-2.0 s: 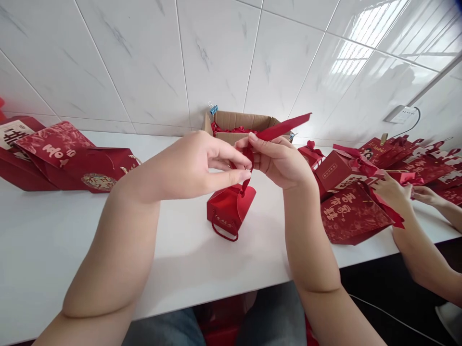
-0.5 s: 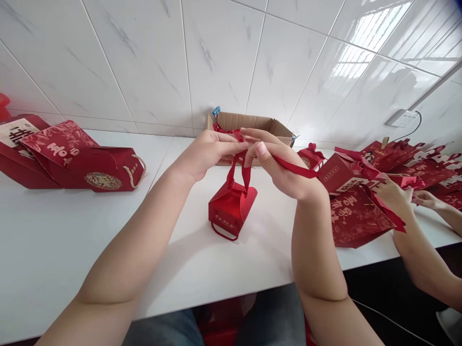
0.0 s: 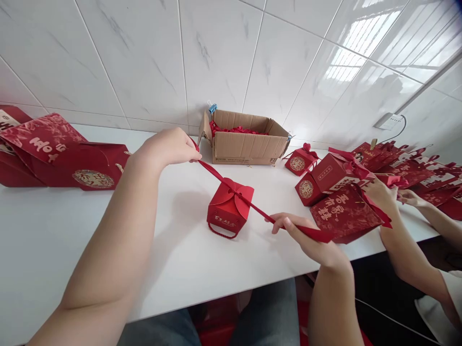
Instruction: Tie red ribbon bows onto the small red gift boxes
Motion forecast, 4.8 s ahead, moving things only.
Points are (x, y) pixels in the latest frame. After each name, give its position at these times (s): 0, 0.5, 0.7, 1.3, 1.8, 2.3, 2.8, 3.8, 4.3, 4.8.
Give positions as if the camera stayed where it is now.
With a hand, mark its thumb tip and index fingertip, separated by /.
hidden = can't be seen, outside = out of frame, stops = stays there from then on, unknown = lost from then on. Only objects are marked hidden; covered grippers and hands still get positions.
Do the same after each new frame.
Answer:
red satin ribbon: (237, 193) (235, 192) (234, 195) (232, 197) (232, 195) (234, 194) (238, 191) (245, 194) (246, 196) (247, 178)
right hand: (283, 223)/(275, 235) (265, 194)/(267, 183) (245, 197)/(249, 188) (251, 205)/(246, 206) (256, 207)/(242, 202) (260, 206)/(247, 199) (264, 203)/(255, 197) (262, 187)/(257, 206) (264, 200)/(262, 210) (251, 166)/(244, 172)

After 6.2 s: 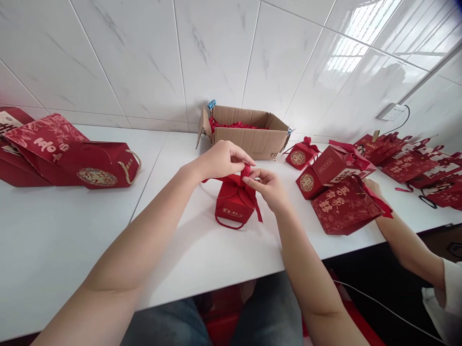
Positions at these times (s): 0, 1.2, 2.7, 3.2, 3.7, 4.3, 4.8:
red satin ribbon: (245, 175) (242, 179) (243, 189) (244, 183) (248, 180) stops
left hand: (243, 168)/(254, 169) (242, 188)/(245, 171) (234, 186)/(222, 184) (243, 175)/(243, 180) (252, 165)/(249, 154) (245, 185)/(238, 180) (246, 181)/(244, 171)
right hand: (244, 178)/(251, 184) (245, 179)/(244, 180) (247, 185)/(252, 185) (245, 187)/(240, 188) (244, 178)/(244, 193) (245, 177)/(251, 177) (242, 181)/(251, 176)

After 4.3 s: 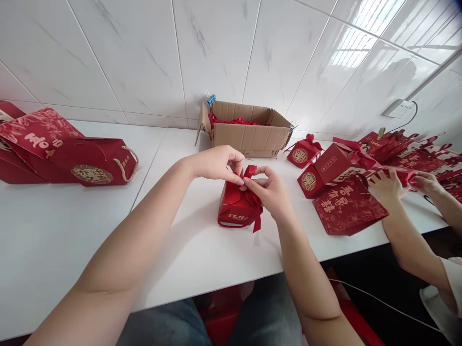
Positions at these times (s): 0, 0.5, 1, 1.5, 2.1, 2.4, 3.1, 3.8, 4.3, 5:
small red gift box with cord handle: (239, 204) (238, 201) (235, 196) stops
red satin ribbon: (248, 180) (246, 176) (246, 173) (245, 171) (244, 173) (245, 173) (244, 174) (244, 175) (244, 175) (242, 180)
left hand: (244, 184)/(236, 178) (246, 179)/(244, 170) (245, 177)/(244, 168) (244, 174)/(245, 167) (244, 180)/(246, 170) (243, 179)/(245, 169) (246, 178)/(245, 169) (244, 173)/(252, 162) (237, 183)/(232, 179) (232, 179)/(233, 180)
right hand: (244, 176)/(250, 176) (241, 180)/(251, 174) (243, 181)/(249, 177) (242, 182)/(250, 171) (245, 183)/(248, 175) (248, 181)/(250, 174) (247, 180)/(243, 173) (246, 177)/(243, 181) (247, 175)/(243, 178) (254, 179)/(252, 172)

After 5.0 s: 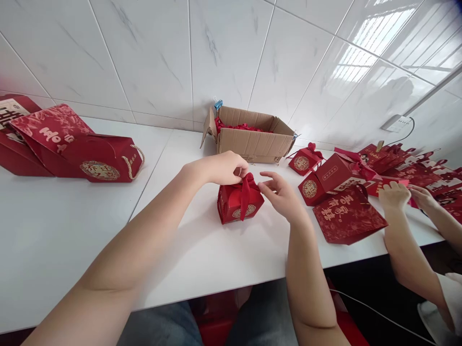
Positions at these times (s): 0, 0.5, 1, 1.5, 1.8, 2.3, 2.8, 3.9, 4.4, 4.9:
red satin ribbon: (247, 184) (247, 185) (245, 187) (243, 185) (242, 185) (239, 186) (238, 187) (240, 185) (249, 182) (252, 178)
left hand: (238, 182)/(238, 183) (238, 182)/(240, 183) (236, 181)/(239, 182) (230, 180)/(232, 179) (232, 181)/(233, 179) (231, 181)/(237, 180) (231, 179)/(237, 180) (230, 179)/(232, 180) (245, 179)/(248, 179) (249, 180)/(245, 181)
right hand: (258, 184)/(256, 177) (260, 184)/(261, 190) (252, 182)/(245, 175) (263, 183)/(243, 180) (261, 183)/(240, 178) (262, 189)/(237, 187) (261, 190)/(237, 190) (264, 188)/(244, 183) (262, 176)/(260, 171) (255, 183)/(268, 203)

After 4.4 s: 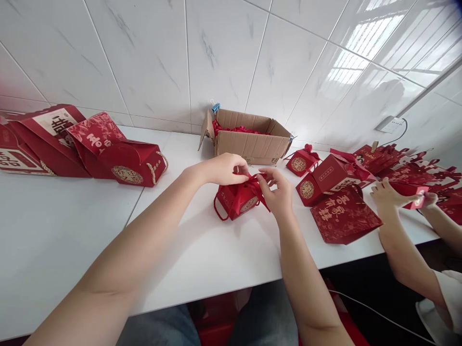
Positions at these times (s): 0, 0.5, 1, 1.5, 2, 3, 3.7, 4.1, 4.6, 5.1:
left hand: (243, 181)/(245, 180) (247, 182)/(243, 183) (246, 180)/(241, 184) (245, 166)/(234, 169) (237, 185)/(238, 186) (237, 196)/(235, 203) (246, 173)/(241, 177) (246, 176)/(244, 179) (244, 174)/(241, 179) (244, 174)/(239, 178)
right hand: (259, 177)/(257, 173) (253, 184)/(265, 205) (251, 193)/(266, 208) (261, 173)/(261, 175) (253, 186)/(244, 182) (256, 186)/(246, 183) (260, 188)/(247, 185) (260, 188)/(247, 185) (261, 192)/(244, 186) (260, 191)/(244, 186)

